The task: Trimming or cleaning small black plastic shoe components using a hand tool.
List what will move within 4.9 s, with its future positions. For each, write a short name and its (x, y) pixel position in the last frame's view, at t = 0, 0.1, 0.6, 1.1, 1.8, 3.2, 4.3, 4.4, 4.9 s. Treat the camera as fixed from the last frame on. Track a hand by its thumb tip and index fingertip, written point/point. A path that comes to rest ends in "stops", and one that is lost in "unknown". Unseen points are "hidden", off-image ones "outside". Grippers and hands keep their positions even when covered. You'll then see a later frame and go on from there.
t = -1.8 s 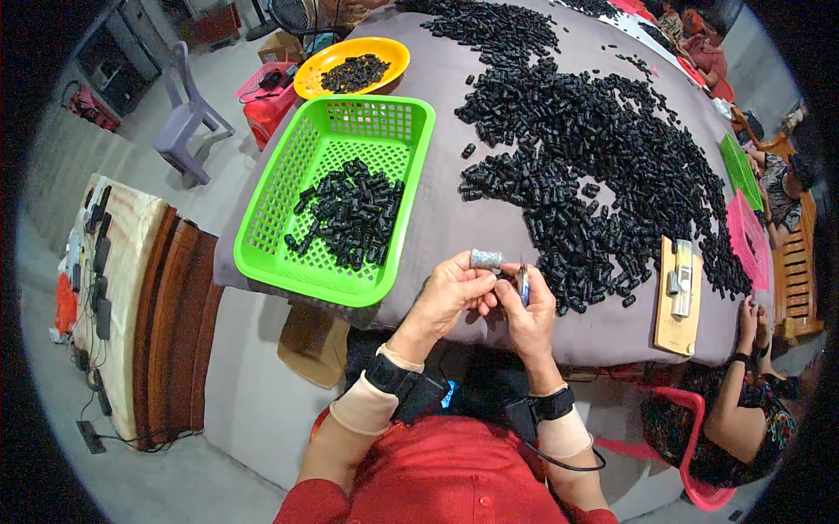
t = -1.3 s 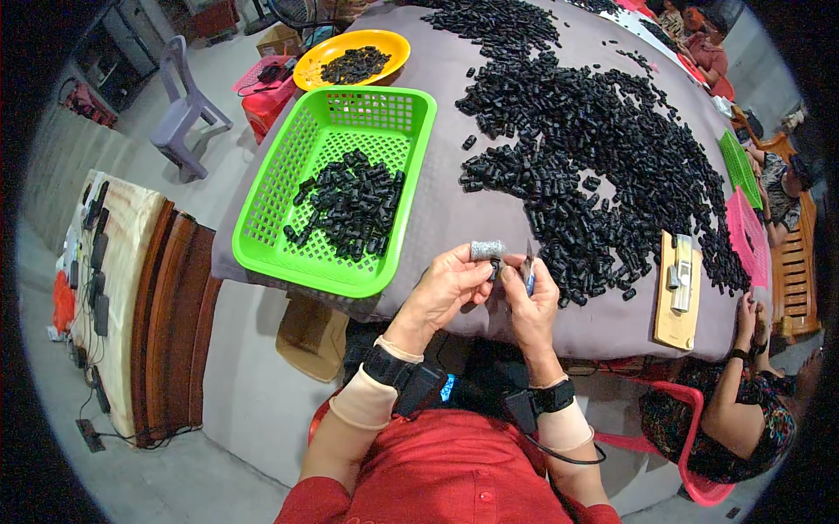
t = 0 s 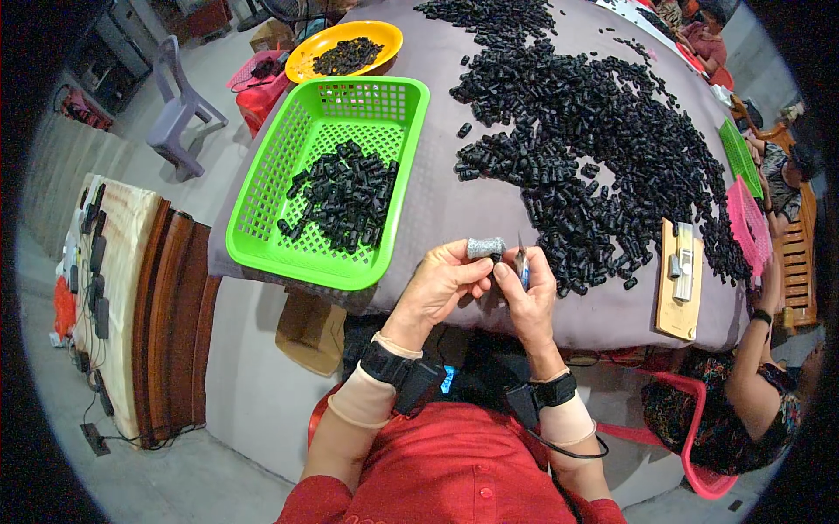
small knife with blue and white handle: (523, 266) (521, 265) (496, 268) (484, 270) (482, 270) (480, 270) (506, 260) (508, 258) (520, 258)
small black plastic piece: (496, 259) (495, 259) (477, 257) (474, 254) (473, 254) (473, 255) hidden hidden hidden
handful of black plastic pieces: (482, 159) (482, 159) (482, 159) (482, 159) (482, 159) (482, 159) (482, 159) (482, 159) (500, 152)
left hand: (489, 260)/(496, 251) (488, 261)/(495, 250) (470, 248)/(480, 236) (468, 247)/(477, 237) (468, 249)/(475, 239) (465, 250)/(477, 241) (383, 198)/(377, 170) (404, 200)/(399, 173) (501, 179)/(506, 153)
right hand: (500, 264)/(508, 261) (497, 264)/(506, 260) (494, 269)/(491, 258) (486, 273)/(487, 253) (484, 274)/(485, 256) (483, 275)/(483, 256) (503, 267)/(501, 258) (507, 265)/(503, 252) (517, 264)/(512, 256)

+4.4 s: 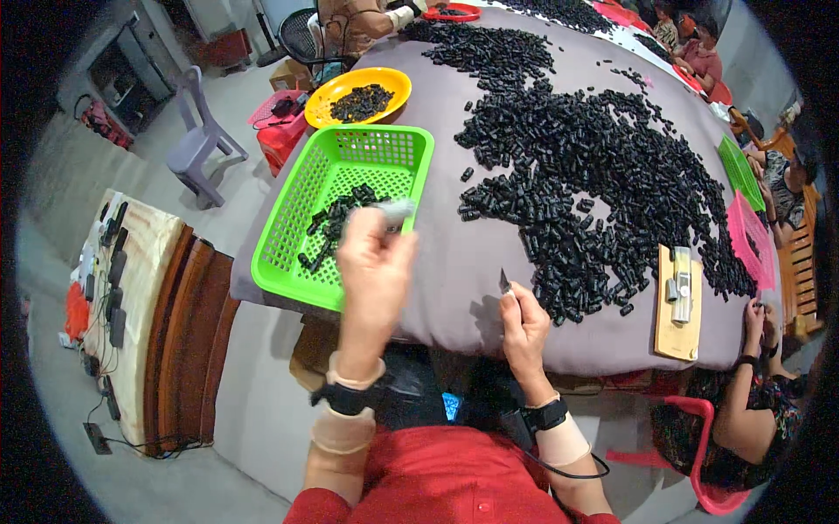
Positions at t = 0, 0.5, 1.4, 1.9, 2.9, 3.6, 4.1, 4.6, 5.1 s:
small knife with blue and white handle: (507, 290) (519, 290) (519, 290) (512, 298) (515, 301) (514, 299) (508, 293) (482, 304) (481, 303)
handful of black plastic pieces: (485, 200) (502, 193) (483, 259) stops
left hand: (412, 237)/(407, 214) (504, 217)/(507, 193) (465, 283)/(461, 263) (475, 286)/(477, 278) (477, 286)/(482, 290) (485, 299)/(495, 289) (475, 291)/(484, 278) (466, 285)/(474, 278) (465, 286)/(474, 279)
right hand: (506, 296)/(504, 285) (516, 295)/(512, 288) (517, 295)/(511, 283) (494, 303)/(505, 291) (495, 306)/(499, 295) (495, 304)/(498, 293) (501, 299)/(497, 290) (486, 309)/(483, 293) (484, 308)/(482, 292)

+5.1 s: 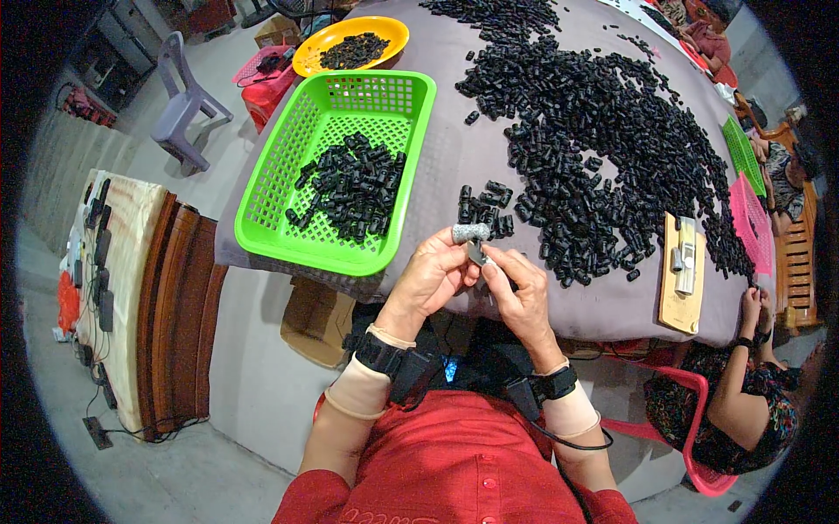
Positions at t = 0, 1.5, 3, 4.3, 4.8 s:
small knife with blue and white handle: (485, 261) (482, 266) (515, 259) (501, 259) (485, 265)
left hand: (468, 242)/(477, 235) (468, 248)/(477, 234) (483, 252)/(491, 242) (472, 245)/(481, 233) (465, 249)/(474, 230)

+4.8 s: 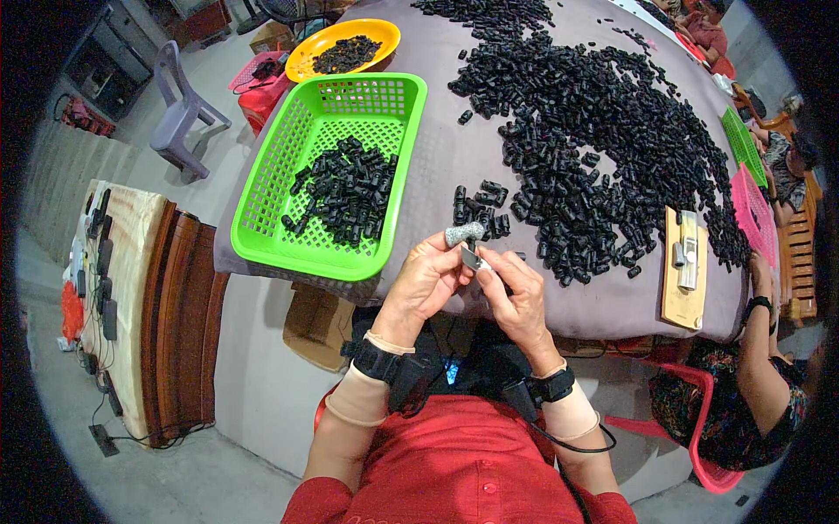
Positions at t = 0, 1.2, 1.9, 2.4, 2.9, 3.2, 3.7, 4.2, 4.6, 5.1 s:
small knife with blue and white handle: (481, 266) (506, 254) (506, 260) (513, 250) (502, 259) stops
left hand: (462, 251)/(470, 231) (377, 225)/(368, 212) outside (495, 499)/(497, 479) unknown
right hand: (484, 271)/(481, 251) (503, 260)/(504, 245) (501, 267)/(501, 252) (510, 260)/(506, 248) (499, 265)/(499, 250) (495, 270)/(497, 253) stops

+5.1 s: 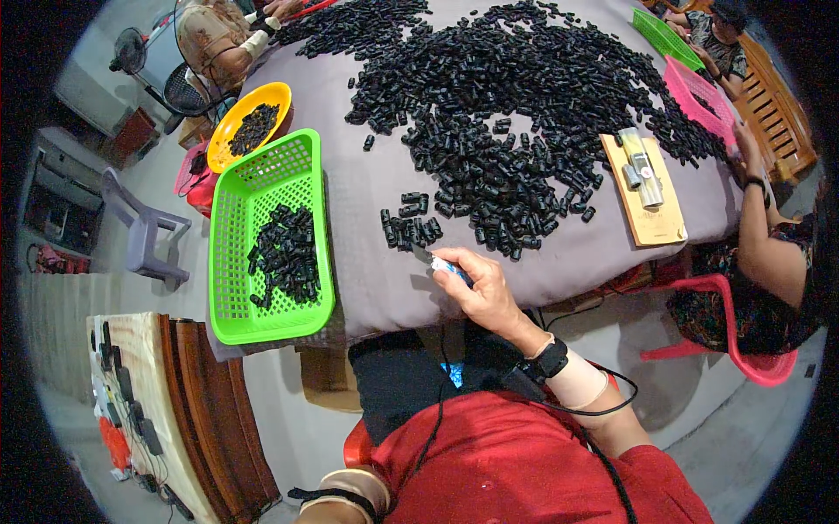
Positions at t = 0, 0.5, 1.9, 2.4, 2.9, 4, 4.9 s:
small knife with blue and white handle: (442, 265) (442, 265) (455, 256) (452, 258) (454, 256) (469, 253) (469, 252)
small black plastic piece: hidden hidden hidden hidden (406, 253) (440, 259) (434, 257)
left hand: outside outside (390, 237)/(381, 228) (394, 245)/(387, 237) (410, 258)/(400, 240) (439, 272)/(433, 256) (427, 261)/(430, 256)

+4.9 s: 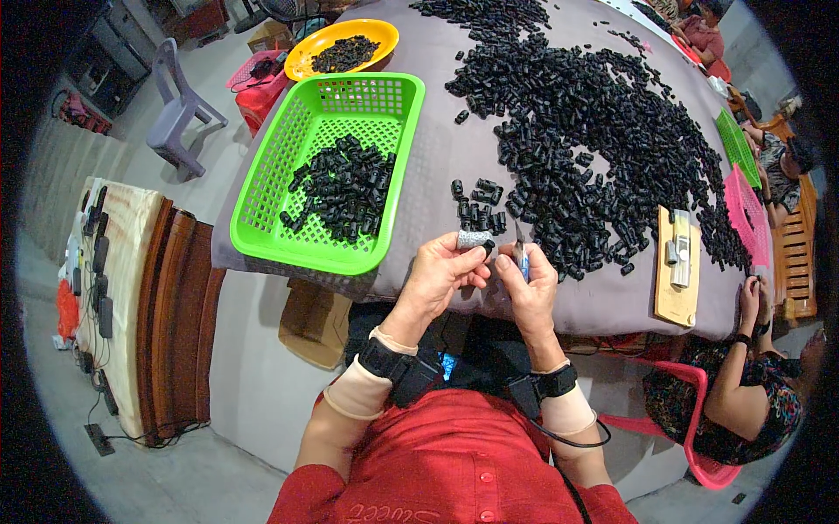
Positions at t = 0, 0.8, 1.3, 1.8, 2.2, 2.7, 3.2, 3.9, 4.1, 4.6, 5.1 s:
small knife with blue and white handle: (522, 257) (523, 256) (525, 256) (500, 261) (488, 272) (491, 267) (512, 255) (506, 256) (488, 254) (509, 255) (512, 256)
small black plastic piece: (489, 248) (494, 263) (484, 251) (477, 252) (472, 254) (474, 256) (485, 260) (482, 258) (481, 272) (477, 268) (489, 273)
left hand: (481, 249)/(484, 245) (490, 261)/(491, 249) (476, 248)/(485, 238) (469, 244)/(479, 236) (465, 243)/(472, 240) (469, 245)/(475, 240) (478, 256)/(485, 243) (474, 250)/(482, 237) (475, 259)/(487, 244) (476, 257)/(482, 245) (488, 261)/(494, 249)
right hand: (498, 258)/(502, 255) (499, 258)/(501, 255) (500, 261)/(503, 258) (493, 270)/(491, 251) (482, 280)/(484, 254) (482, 273)/(486, 253) (493, 257)/(501, 247) (491, 259)/(496, 244) (499, 263)/(501, 237) (497, 283)/(500, 249) outside

